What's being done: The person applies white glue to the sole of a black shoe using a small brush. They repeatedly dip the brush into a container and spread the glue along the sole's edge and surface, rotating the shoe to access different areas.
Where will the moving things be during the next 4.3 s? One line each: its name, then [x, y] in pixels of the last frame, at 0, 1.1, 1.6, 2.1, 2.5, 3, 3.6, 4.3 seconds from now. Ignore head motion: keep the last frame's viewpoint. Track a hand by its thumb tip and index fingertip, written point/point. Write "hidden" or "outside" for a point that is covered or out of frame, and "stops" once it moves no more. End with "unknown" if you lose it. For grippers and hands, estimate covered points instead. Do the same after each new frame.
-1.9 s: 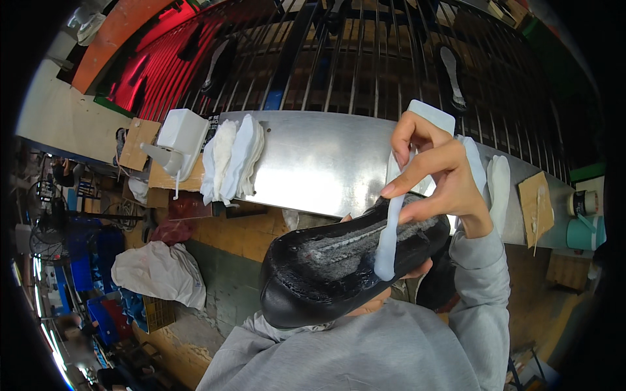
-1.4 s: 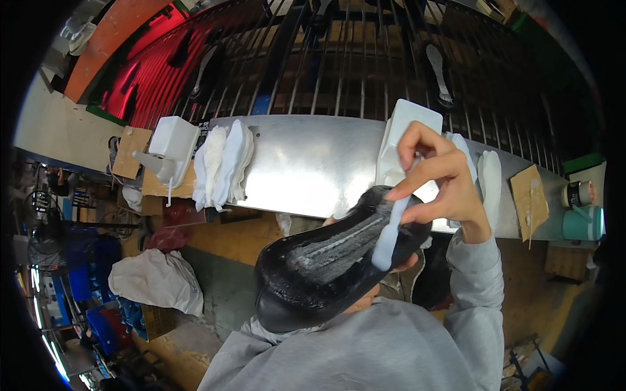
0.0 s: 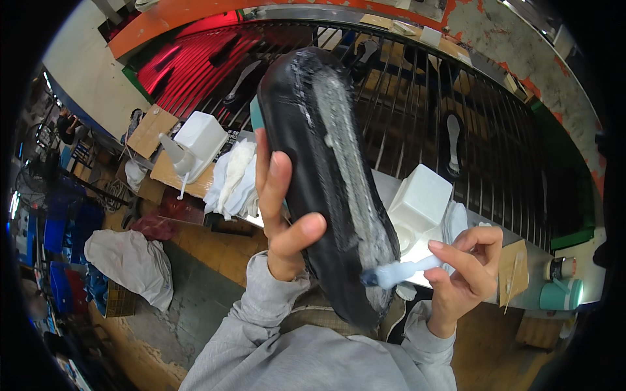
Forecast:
black leather shoe on a teal last: [328, 186] [391, 223] [404, 227] [399, 221] [381, 207] [344, 198] [357, 206] [360, 216]
small pale blue glue brush: [416, 267] [465, 253] [493, 218] [458, 277] [441, 297] [429, 275] [437, 280] [436, 282]
left hand: [354, 203]/[307, 203] [391, 261]/[385, 327] [393, 250]/[401, 328] [394, 244]/[409, 320] [396, 251]/[396, 285] [377, 221]/[351, 224] [390, 233]/[371, 231] [390, 228]/[373, 199]
right hand: [404, 284]/[433, 243] [448, 256]/[482, 206] [474, 229]/[497, 188] [441, 280]/[474, 229] [428, 304]/[455, 256] [410, 285]/[438, 245] [418, 285]/[451, 239] [420, 286]/[450, 241]

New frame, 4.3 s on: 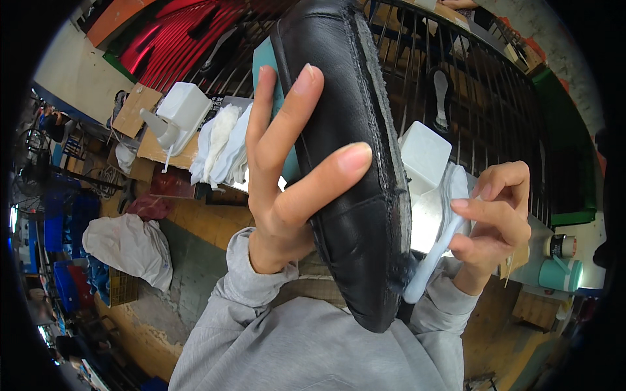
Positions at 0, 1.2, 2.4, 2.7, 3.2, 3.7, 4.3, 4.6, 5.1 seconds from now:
black leather shoe on a teal last: [344, 166] [302, 182] [334, 194] [337, 203] [340, 214] [357, 227] [376, 257] [369, 257] [372, 253]
small pale blue glue brush: [438, 249] [428, 223] [426, 251] [426, 265] [429, 270] [432, 265] [426, 260] [417, 247] [417, 248]
left hand: [383, 183]/[357, 142] [301, 150]/[244, 116] [367, 186]/[333, 154] [357, 183]/[317, 131] [353, 183]/[305, 120] [364, 205]/[331, 130] [387, 293]/[393, 218] [369, 323]/[400, 257] [372, 325]/[399, 267]
right hand: [420, 255]/[454, 201] [424, 224]/[425, 217] [399, 270]/[425, 211] [398, 282]/[424, 223] [401, 287]/[423, 227] [402, 281]/[424, 221] [407, 268]/[429, 209] [410, 256]/[420, 202] [413, 256]/[425, 201]

